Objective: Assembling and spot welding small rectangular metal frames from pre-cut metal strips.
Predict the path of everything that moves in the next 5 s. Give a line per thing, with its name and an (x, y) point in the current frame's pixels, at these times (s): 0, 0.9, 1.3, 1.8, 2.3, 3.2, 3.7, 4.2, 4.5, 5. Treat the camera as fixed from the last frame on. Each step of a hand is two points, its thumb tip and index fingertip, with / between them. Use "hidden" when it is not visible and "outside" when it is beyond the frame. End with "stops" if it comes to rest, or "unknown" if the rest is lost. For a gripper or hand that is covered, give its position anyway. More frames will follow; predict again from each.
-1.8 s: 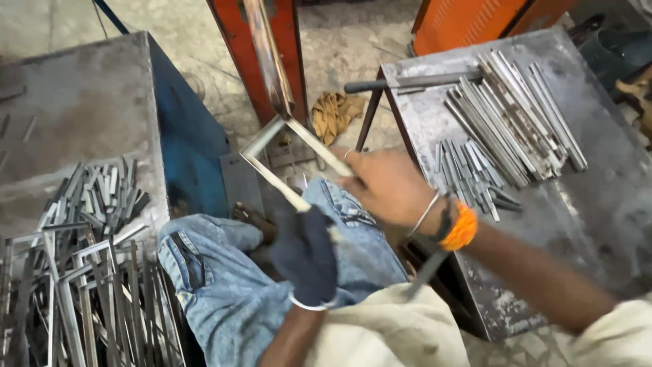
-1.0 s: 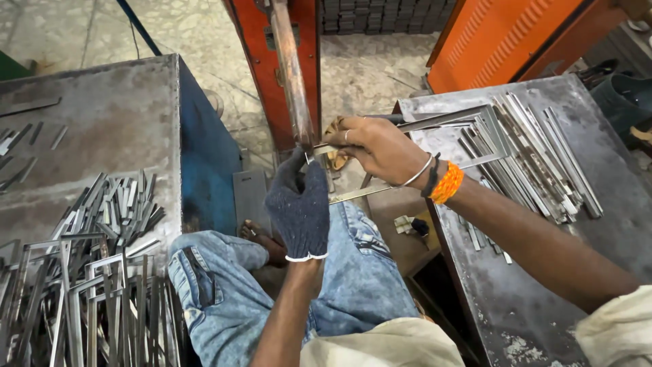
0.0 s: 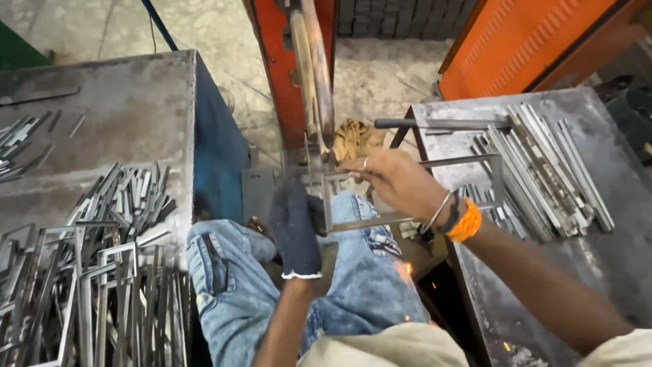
rectangular metal frame: (410, 192) (242, 228) (242, 221) (233, 216) (243, 220) (84, 313) hidden hidden hidden hidden
long metal strip: hidden hidden hidden hidden hidden hidden hidden hidden (502, 166) (417, 179)
left hand: (297, 186)/(311, 195) (258, 187)/(270, 173) (233, 166)/(251, 170) (235, 152)/(252, 157) (244, 162)/(259, 168) (88, 326)/(85, 326) (267, 231)/(264, 226) (414, 206)/(408, 205) (418, 209)/(412, 208) (425, 176)/(426, 177)
right hand: (359, 177)/(342, 164) (343, 198)/(351, 173) (339, 182)/(340, 166) (334, 185)/(336, 161) (342, 188)/(344, 167) (284, 254)/(294, 252) (317, 232)/(324, 232) (479, 175)/(481, 175) (491, 169)/(494, 168) (443, 195)/(443, 189)

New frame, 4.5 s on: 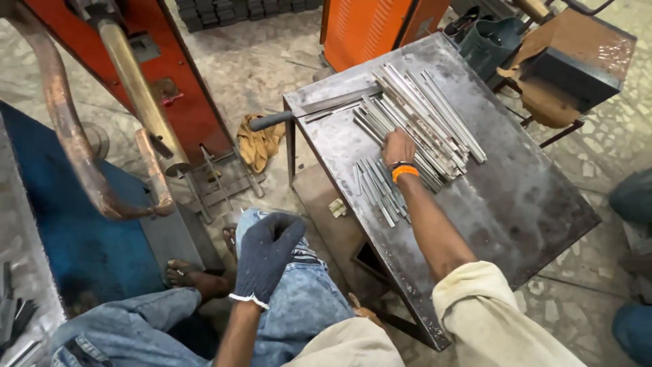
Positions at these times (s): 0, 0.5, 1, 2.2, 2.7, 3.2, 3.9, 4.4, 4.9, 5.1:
long metal strip: (392, 138) (289, 194) (224, 249) (37, 326) (1, 318) (3, 319) (161, 287) (190, 274) (190, 274) (199, 270)
short metal strip: hidden hidden (378, 170) (187, 243) (164, 236) (165, 237) (227, 262) (265, 277) (263, 275) (272, 271)
left hand: (299, 226)/(297, 224) (295, 190)/(303, 187) (241, 221)/(244, 217) (110, 279)/(103, 269) (83, 264)/(75, 251) (68, 275)/(71, 260) (154, 299)/(157, 278) (35, 319)/(33, 317) (27, 320)/(26, 321) (13, 310)/(1, 318)
right hand: (384, 143)/(387, 141) (320, 203)/(317, 197) (353, 170)/(357, 168) (183, 252)/(183, 218) (156, 238)/(154, 212) (159, 240)/(159, 212) (182, 288)/(179, 252) (175, 282)/(159, 271) (175, 282)/(161, 272) (182, 277)/(169, 267)

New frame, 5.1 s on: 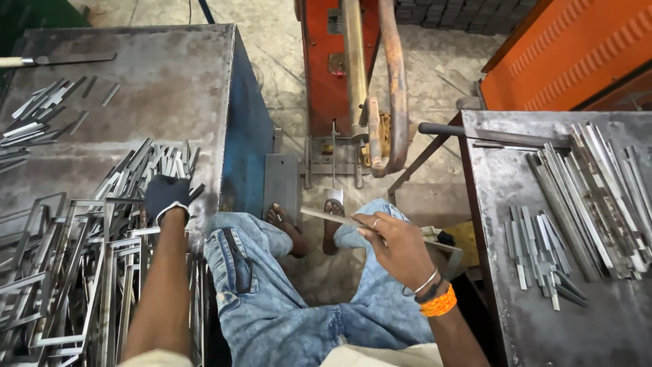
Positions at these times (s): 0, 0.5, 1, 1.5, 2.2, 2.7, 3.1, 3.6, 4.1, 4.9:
long metal strip: (379, 230) (470, 213) (486, 200) (490, 198) (491, 192) (460, 207) (423, 219) (370, 218) (411, 254) (424, 257)
short metal strip: (452, 266) (542, 274) (602, 258) (607, 254) (604, 253) (548, 209) (513, 181) (453, 247) (479, 308) (486, 341)
short metal strip: (178, 181) (317, 189) (376, 188) (376, 186) (380, 182) (362, 222) (321, 248) (316, 152) (389, 174) (420, 162)
left hand: (187, 183)/(177, 185) (315, 202)/(313, 168) (376, 200)/(371, 170) (375, 194)/(370, 171) (384, 204)/(359, 165) (445, 279)/(452, 275) (402, 236)/(409, 232) (359, 205)/(367, 201) (407, 231)/(411, 231) (425, 234)/(432, 234)
right hand: (364, 229)/(355, 215) (435, 205)/(455, 218) (427, 194)/(453, 191) (429, 193)/(455, 190) (438, 189)/(457, 184) (430, 207)/(437, 201) (457, 208)/(429, 203) (494, 228)/(492, 230) (540, 197)/(547, 199) (580, 197)/(587, 193)

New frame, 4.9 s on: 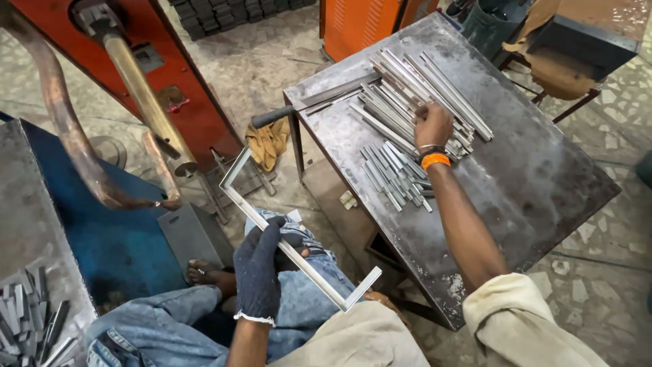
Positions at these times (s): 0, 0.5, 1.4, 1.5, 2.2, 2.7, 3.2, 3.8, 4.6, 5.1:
long metal strip: (284, 247) (286, 258) (190, 311) (177, 322) (178, 322) (175, 325) (190, 308) (275, 207) (292, 210) (289, 217)
short metal strip: (363, 287) (360, 314) outside outside outside outside outside (337, 139) (359, 145) (354, 154)
short metal strip: (235, 168) (248, 168) (155, 197) (137, 206) (139, 209) (136, 210) (127, 209) (177, 228) (179, 223) (177, 228)
long metal strip: hidden (397, 149) (291, 269) (277, 280) (242, 291) (240, 295) (239, 258) (251, 156) (265, 163) (262, 166)
left hand: (271, 228)/(285, 222) (274, 234)/(288, 226) (181, 294)/(160, 262) (167, 301)/(133, 272) (169, 300)/(139, 275) (163, 302)/(135, 276) (184, 293)/(148, 264) (181, 237)/(141, 219) (180, 223)/(167, 208) (180, 226)/(166, 208)
right hand: (414, 120)/(416, 115) (386, 142)/(390, 139) (266, 248)/(260, 202) (250, 257)/(244, 211) (214, 268)/(203, 225) (215, 271)/(204, 224) (222, 246)/(212, 207) (221, 186)/(201, 176) (226, 191)/(203, 186) (226, 193)/(198, 187)

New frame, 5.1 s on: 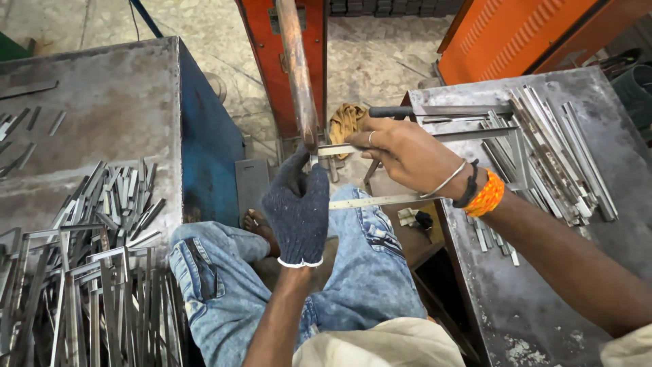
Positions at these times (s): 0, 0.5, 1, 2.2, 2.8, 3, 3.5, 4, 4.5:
long metal strip: (420, 196) (419, 197) (419, 198) (260, 270) (240, 251) (237, 247) (229, 239) (231, 230) (243, 232)
short metal strip: (520, 158) (516, 161) (516, 163) (353, 220) (335, 191) (333, 188) (328, 182) (329, 177) (335, 180)
short metal strip: (315, 169) (318, 169) (323, 171) (147, 261) (121, 254) (121, 248) (109, 238) (115, 229) (133, 233)
long metal strip: (413, 141) (418, 140) (419, 144) (245, 215) (219, 197) (217, 193) (209, 185) (213, 178) (225, 181)
left hand: (318, 168)/(308, 149) (319, 164)/(310, 151) (327, 170)/(316, 146) (274, 179)/(284, 184) (205, 162)/(231, 192) (209, 157)/(231, 190) (199, 149)/(225, 180) (204, 142)/(229, 172) (213, 150)/(237, 179)
right hand: (371, 154)/(348, 140) (368, 154)/(350, 141) (380, 163)/(353, 138) (346, 218)/(353, 184) (327, 183)/(336, 153) (326, 178)/(340, 150) (320, 173)/(323, 156) (324, 166)/(327, 148) (328, 169)/(344, 141)

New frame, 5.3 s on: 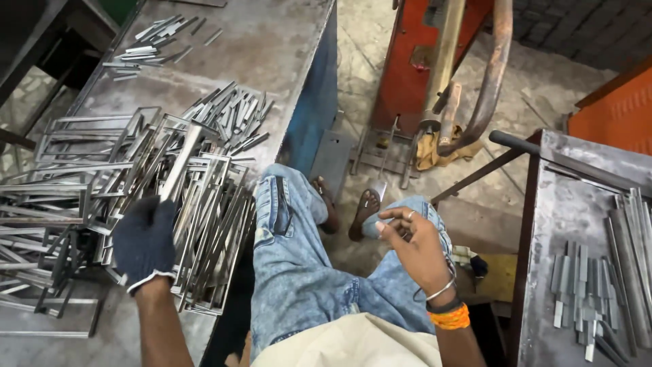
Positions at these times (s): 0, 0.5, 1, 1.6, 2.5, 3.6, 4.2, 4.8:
long metal strip: hidden hidden hidden (651, 246) (431, 220) (412, 234) (385, 201) (352, 169)
short metal strip: hidden hidden hidden hidden hidden (553, 249) (491, 227) (452, 194)
left hand: (167, 204)/(162, 202) (308, 200)/(303, 194) (457, 239)/(454, 223) (461, 234)/(455, 223) (456, 215)/(460, 193) (454, 229)/(458, 214) (445, 206)/(431, 203) (418, 175)/(407, 172)
right hand: (380, 227)/(381, 218) (400, 227)/(401, 219) (564, 249)/(566, 249) (624, 244)/(637, 237) (545, 253)/(555, 258) (541, 247)/(548, 249) (488, 234)/(504, 214) (446, 205)/(460, 176)

